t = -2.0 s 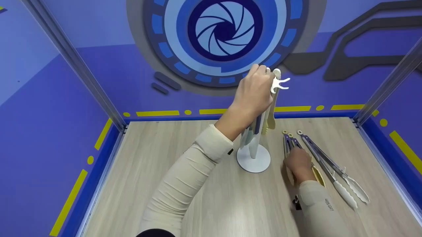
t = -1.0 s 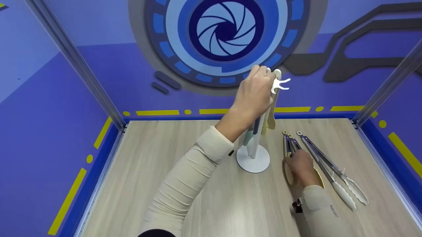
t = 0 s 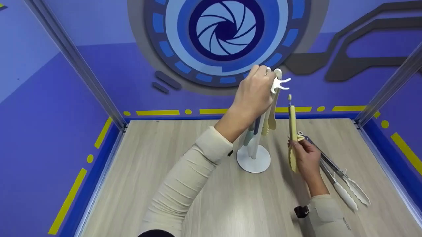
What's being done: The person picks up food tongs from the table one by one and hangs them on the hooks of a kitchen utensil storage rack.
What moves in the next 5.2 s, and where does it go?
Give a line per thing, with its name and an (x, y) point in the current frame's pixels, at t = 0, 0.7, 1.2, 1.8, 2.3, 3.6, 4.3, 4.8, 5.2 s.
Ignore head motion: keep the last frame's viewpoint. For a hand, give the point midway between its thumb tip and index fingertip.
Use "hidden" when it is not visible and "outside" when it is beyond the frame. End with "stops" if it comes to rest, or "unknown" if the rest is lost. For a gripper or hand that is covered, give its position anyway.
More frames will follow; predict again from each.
yellow silicone-tipped tongs: (293, 134) (299, 124) (295, 121) (290, 120) (288, 118) (282, 114) (283, 113) (278, 111) (276, 110)
right hand: (294, 142) (299, 137) (297, 133) (292, 133) (288, 132) (278, 130) (278, 130) (273, 130) (271, 128)

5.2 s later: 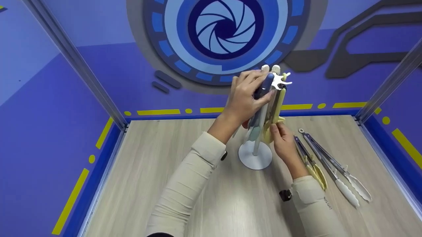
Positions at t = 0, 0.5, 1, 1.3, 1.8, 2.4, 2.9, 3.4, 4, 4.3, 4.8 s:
yellow silicone-tipped tongs: (310, 161) (310, 161) (310, 161) (307, 158) (304, 153) (304, 153) (302, 153) (303, 153) stops
right hand: (272, 126) (273, 126) (280, 124) (291, 130) (304, 151) (304, 163) (306, 161) stops

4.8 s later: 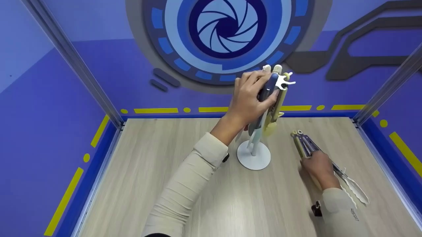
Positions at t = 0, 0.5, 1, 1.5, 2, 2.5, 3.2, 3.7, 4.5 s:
yellow silicone-tipped tongs: (304, 153) (305, 140) (303, 130) (300, 126) (298, 121) (298, 120) (288, 117) (280, 114) (277, 112)
right hand: (306, 163) (303, 144) (303, 134) (298, 130) (297, 126) (297, 125) (286, 124) (278, 121) (273, 118)

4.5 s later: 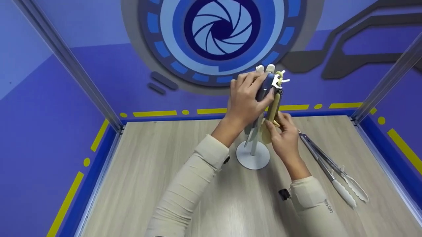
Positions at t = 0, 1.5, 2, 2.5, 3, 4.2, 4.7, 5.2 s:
right hand: (270, 118) (281, 125) (295, 135) (311, 142) (315, 152) (316, 159) stops

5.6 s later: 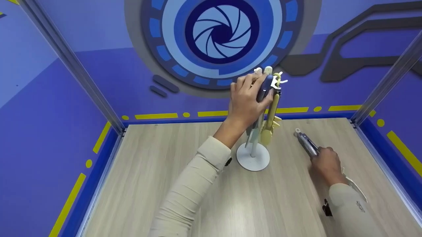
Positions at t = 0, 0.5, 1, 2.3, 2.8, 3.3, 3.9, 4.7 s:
white-tipped steel tongs: (326, 165) (317, 152) (307, 139) (287, 134) (283, 132) (278, 126) (271, 122) (269, 121)
right hand: (317, 157) (315, 144) (306, 133) (288, 129) (285, 129) (279, 125) (271, 123) (271, 122)

